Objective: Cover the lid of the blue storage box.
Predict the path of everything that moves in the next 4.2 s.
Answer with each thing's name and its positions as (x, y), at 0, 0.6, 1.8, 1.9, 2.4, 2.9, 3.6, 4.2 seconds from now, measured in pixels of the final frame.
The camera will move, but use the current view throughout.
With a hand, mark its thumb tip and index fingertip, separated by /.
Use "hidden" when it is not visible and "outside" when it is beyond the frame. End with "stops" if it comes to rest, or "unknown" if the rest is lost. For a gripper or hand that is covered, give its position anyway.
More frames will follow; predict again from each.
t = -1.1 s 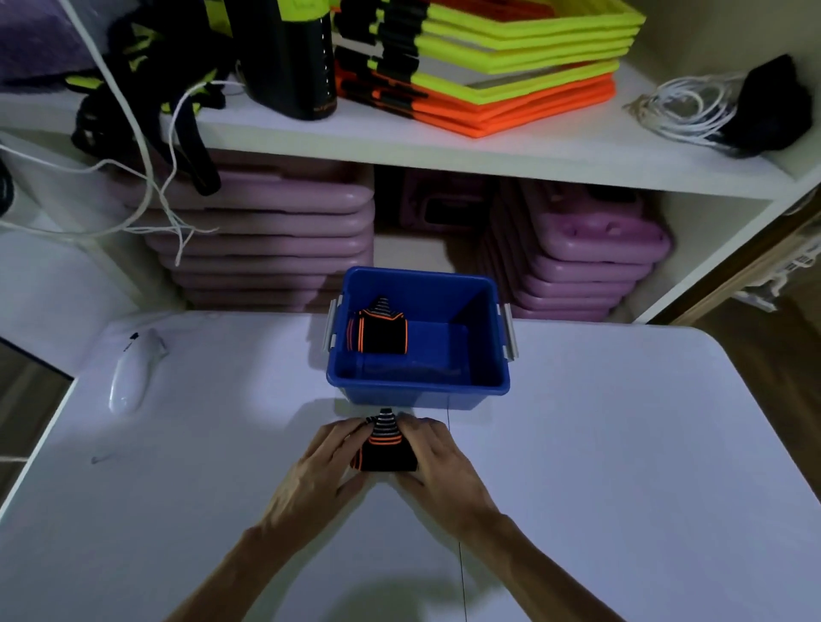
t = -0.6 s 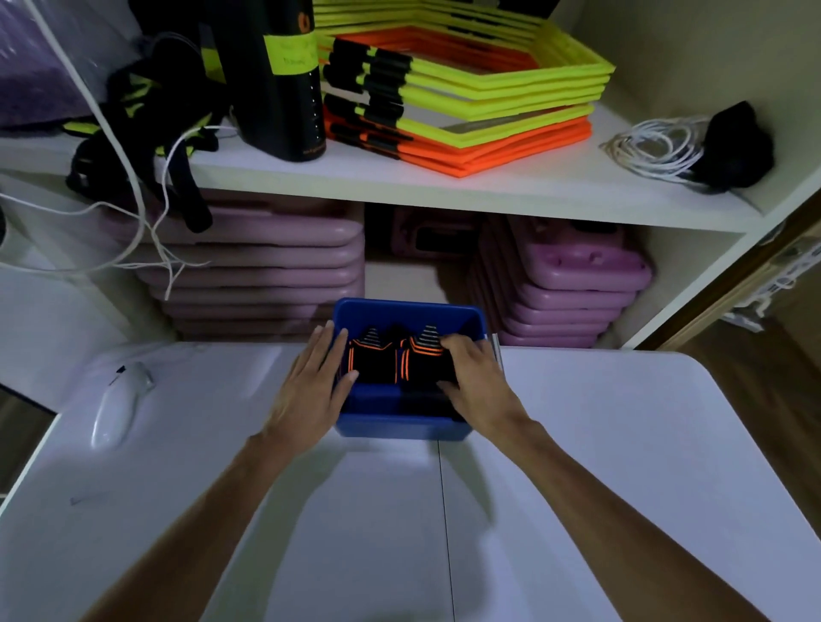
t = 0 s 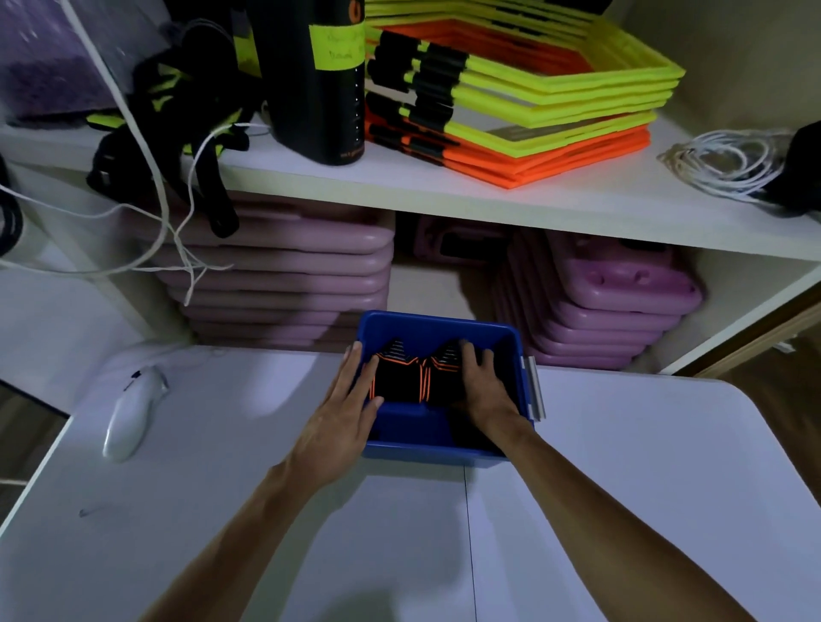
folded black protective wrap with orange stripes: (446, 381) (531, 407) (531, 407) (531, 407) (531, 407) hidden hidden hidden
blue box lid with black handle: hidden hidden hidden hidden outside (434, 385) (426, 388) (425, 390)
left hand: (381, 399)/(374, 354) (594, 202)/(578, 143) unknown
right hand: (456, 404)/(457, 344) (808, 196)/outside unknown

